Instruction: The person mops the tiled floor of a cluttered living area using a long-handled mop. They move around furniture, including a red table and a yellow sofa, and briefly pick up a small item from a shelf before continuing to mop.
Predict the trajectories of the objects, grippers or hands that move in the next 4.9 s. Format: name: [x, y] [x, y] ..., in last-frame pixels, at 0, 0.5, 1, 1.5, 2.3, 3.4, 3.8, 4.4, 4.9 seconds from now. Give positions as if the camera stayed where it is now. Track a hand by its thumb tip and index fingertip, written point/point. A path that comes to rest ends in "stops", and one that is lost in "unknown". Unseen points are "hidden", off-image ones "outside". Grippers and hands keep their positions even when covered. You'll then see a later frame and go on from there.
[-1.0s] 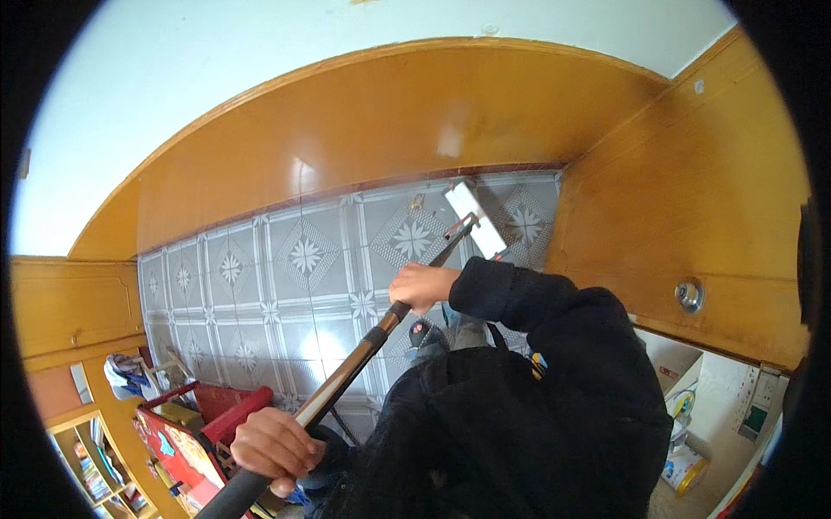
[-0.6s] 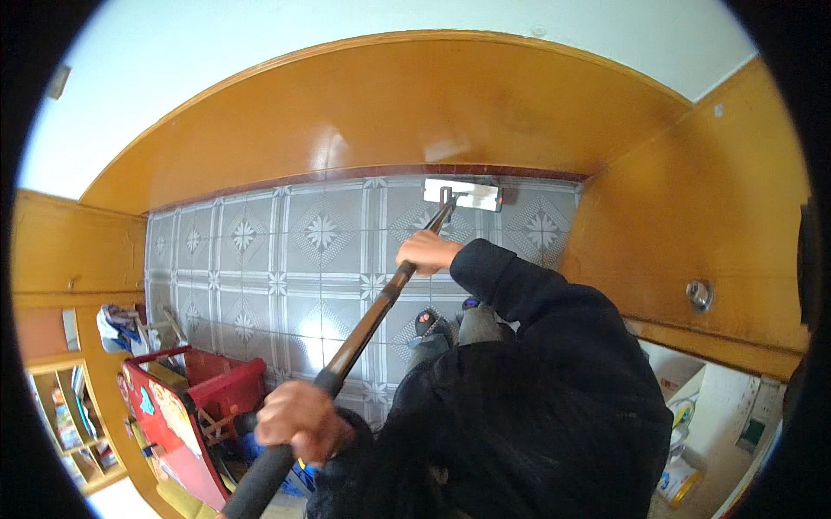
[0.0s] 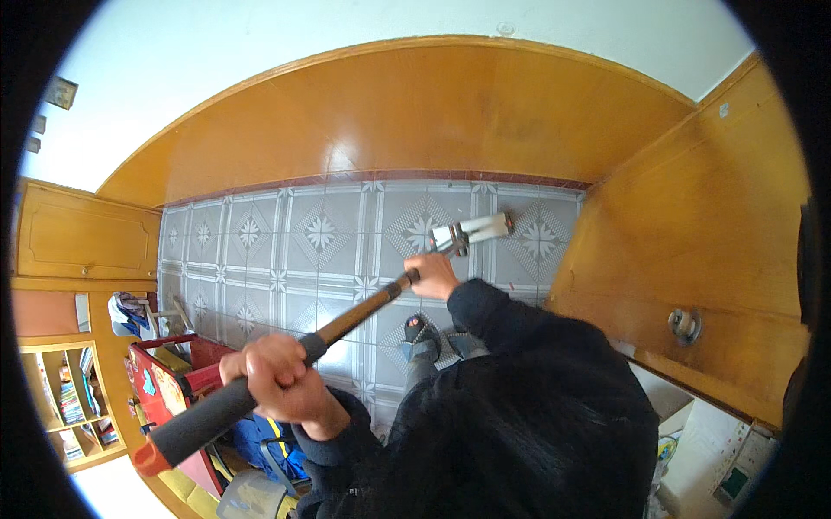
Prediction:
long-handled sponge mop: [379, 300] [392, 251] [411, 305] [380, 269] [542, 263] [411, 481] [405, 449] [300, 353] [264, 231]
wooden door with round metal knob: [688, 253] [688, 253] [688, 253] [688, 253] [688, 253] [690, 279] [685, 243] [595, 74] [589, 110]
left hand: [249, 355]/[258, 371] [320, 292]/[319, 304] [290, 402]/[298, 414] [235, 305]/[248, 321] [561, 302]/[552, 309] [313, 480]/[307, 483] [300, 441]/[293, 447] [261, 341]/[256, 349] [258, 214]/[256, 226]
right hand: [409, 277]/[413, 275] [417, 230]/[418, 227] [430, 287]/[432, 282] [391, 262]/[396, 260] [530, 240]/[538, 232] [691, 358]/[711, 371] [662, 313]/[677, 326] [508, 26]/[516, 46] [532, 91]/[537, 71]

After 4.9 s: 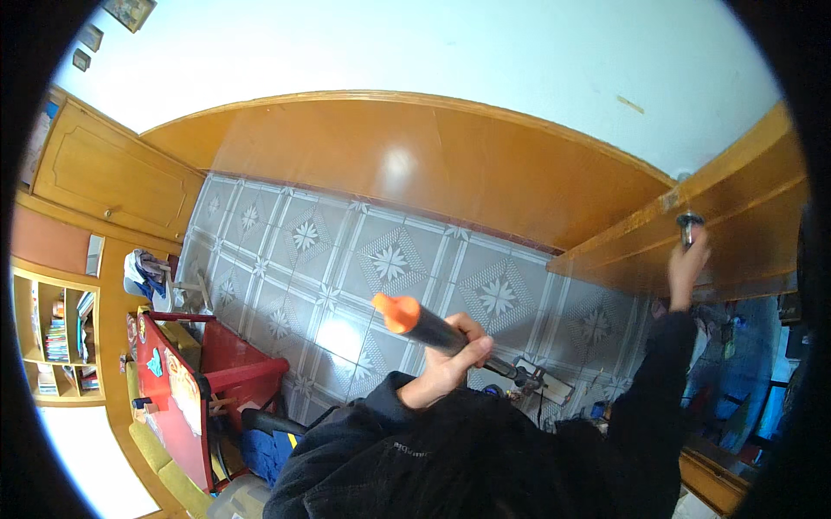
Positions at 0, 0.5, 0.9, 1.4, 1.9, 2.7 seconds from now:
long-handled sponge mop: [493, 363] [327, 363] [201, 332] [196, 237] [179, 232] [354, 308]
wooden door with round metal knob: [688, 236] [661, 258] stops
left hand: [487, 339]/[473, 347] [186, 363]/[186, 373] [130, 375]/[133, 381] [151, 242]/[151, 250] [112, 235]/[109, 239] [267, 277]/[261, 277]
right hand: [685, 244]/[696, 230] [389, 353]/[399, 347] [250, 306]/[248, 302] [226, 237]/[224, 233] [217, 243]/[217, 238] [409, 326]/[411, 319]

